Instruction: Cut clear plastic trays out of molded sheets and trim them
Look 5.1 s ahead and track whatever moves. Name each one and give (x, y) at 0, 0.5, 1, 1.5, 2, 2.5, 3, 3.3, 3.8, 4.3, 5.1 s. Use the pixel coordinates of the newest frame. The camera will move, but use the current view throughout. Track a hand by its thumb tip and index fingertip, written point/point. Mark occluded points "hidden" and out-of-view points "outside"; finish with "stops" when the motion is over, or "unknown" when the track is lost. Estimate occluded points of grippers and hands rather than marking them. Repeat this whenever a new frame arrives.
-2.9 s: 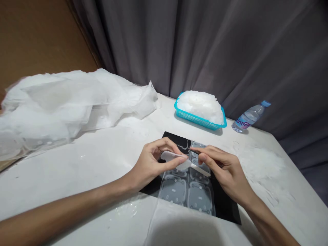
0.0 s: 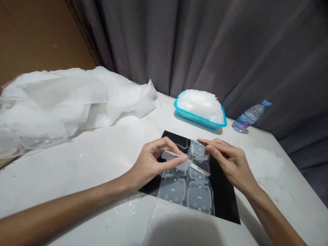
red-handled thread snips: (203, 143) (222, 140) (220, 137) (224, 136) (223, 136) (237, 145) stops
white craft knife: (198, 169) (198, 169) (198, 169) (198, 169) (198, 169) (198, 169) (218, 155) (238, 152) (234, 161) (232, 170) (229, 171)
clear plastic tray: (175, 160) (176, 158) (175, 158) (186, 98) hidden hidden hidden hidden hidden hidden hidden
left hand: (186, 159)/(179, 156) (185, 157)/(180, 146) (182, 152)/(177, 144) (193, 94)/(186, 92) (182, 95)/(183, 91) (190, 188)/(191, 152) (185, 186)/(188, 155) (195, 175)/(199, 158) (201, 175)/(201, 151) (204, 171)/(202, 152) (201, 168)/(200, 150)
right hand: (207, 146)/(200, 152) (219, 139)/(218, 136) (218, 140)/(215, 135) (218, 139)/(214, 133) (218, 139)/(214, 134) (203, 152)/(202, 150) (216, 161)/(217, 163) (224, 150)/(221, 149) (211, 158)/(211, 162) (209, 162)/(207, 159) (209, 163)/(206, 165)

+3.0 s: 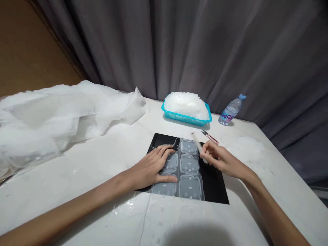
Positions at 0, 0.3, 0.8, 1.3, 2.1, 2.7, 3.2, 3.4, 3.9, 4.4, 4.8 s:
white craft knife: (200, 148) (216, 143) (214, 151) (215, 159) (212, 160) (211, 165) (213, 164) (211, 166) (211, 163) (217, 166) (205, 160)
clear plastic tray: (188, 147) (188, 147) (188, 147) (188, 147) (188, 147) (188, 147) (188, 147) (188, 147) (191, 141) (186, 154) (186, 158)
left hand: (177, 181)/(178, 153) (184, 170)/(187, 154) (191, 170)/(190, 148) (193, 165)/(191, 149) (192, 164)/(189, 147) (192, 163)/(192, 147) (190, 162)/(190, 158) (190, 166)/(192, 162) (188, 166)/(190, 166) (189, 144)/(189, 153) (191, 153)/(190, 153)
right hand: (201, 154)/(204, 156) (207, 144)/(206, 144) (198, 152)/(199, 156) (197, 156)/(195, 154) (196, 158)/(195, 160) (197, 158)/(193, 160) (197, 160)/(194, 160) (196, 160)/(192, 161) (201, 140)/(197, 141) (193, 161)/(184, 156) (195, 147)/(191, 151)

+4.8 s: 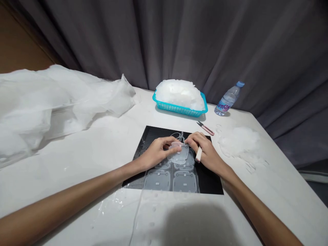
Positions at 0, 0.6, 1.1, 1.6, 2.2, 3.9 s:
white craft knife: (199, 154) (202, 145) (196, 152) (200, 159) (198, 158) (184, 150)
clear plastic tray: (179, 152) (180, 152) (179, 151) (178, 149) (178, 147) (162, 102)
left hand: (184, 147)/(183, 147) (183, 147)/(181, 147) (182, 144)/(185, 144) (179, 138)/(184, 142) (173, 131)/(184, 138) (171, 96)/(167, 99)
right hand: (188, 140)/(184, 145) (201, 132)/(198, 134) (193, 139)/(192, 141) (194, 140)/(189, 145) (192, 141)/(189, 146) (184, 137)/(181, 140)

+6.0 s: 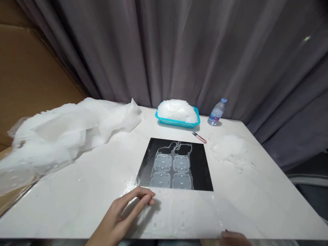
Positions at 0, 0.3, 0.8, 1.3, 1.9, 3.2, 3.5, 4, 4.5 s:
white craft knife: hidden hidden (216, 240) (211, 181) (202, 168) (198, 170) (198, 171) (200, 170) (200, 182)
clear molded plastic sheet: (171, 187) (171, 187) (172, 189) (173, 188) (170, 178) stops
left hand: (151, 195)/(153, 201) (152, 190)/(155, 197) (166, 189)/(170, 190) (187, 180)/(185, 164) (182, 166)/(183, 151) (184, 169)/(182, 154) (184, 169)/(181, 153) (185, 169)/(182, 157) (185, 168)/(182, 152)

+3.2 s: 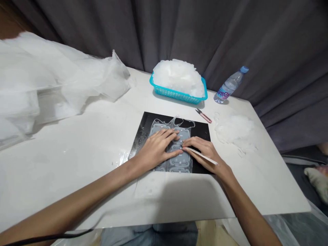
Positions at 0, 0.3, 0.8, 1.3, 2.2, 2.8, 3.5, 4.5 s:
white craft knife: (200, 155) (200, 157) (202, 156) (201, 168) (217, 142) (189, 132) (203, 144) (201, 143)
clear plastic tray: (182, 137) (182, 137) (182, 137) (182, 137) (172, 141) (176, 143) (173, 142) (175, 144)
left hand: (182, 152)/(180, 135) (182, 153)/(179, 134) (183, 153)/(180, 139) (183, 153)/(180, 133) (176, 135)/(176, 139) (173, 149)/(180, 152) (170, 132)/(178, 134) (175, 140)/(182, 134)
right hand: (185, 150)/(182, 150) (186, 149)/(183, 150) (187, 150)/(183, 150) (183, 151)/(175, 143) (202, 126)/(186, 127) (180, 128)/(182, 133) (184, 135)/(182, 136) (184, 133)/(184, 135)

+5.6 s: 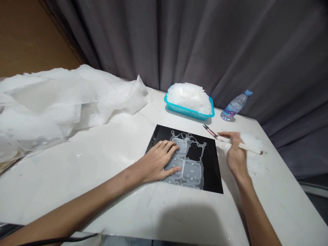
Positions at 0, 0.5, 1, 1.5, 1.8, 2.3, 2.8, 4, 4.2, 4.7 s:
white craft knife: (240, 145) (197, 163) (196, 164) (198, 166) (195, 169) (194, 178) (217, 149) (200, 145) (202, 157) (203, 157)
clear plastic tray: (178, 148) (178, 148) (178, 148) (178, 148) (178, 148) (178, 148) (188, 137) (175, 158) (175, 153) (177, 154)
right hand: (236, 134)/(219, 135) (182, 158)/(180, 159) (181, 159)/(178, 161) (184, 162)/(181, 163) (183, 163)/(177, 163) (179, 164)/(172, 155) (200, 137)/(195, 136) (195, 133)/(192, 134) (188, 144)/(185, 143) (186, 147)/(185, 149)

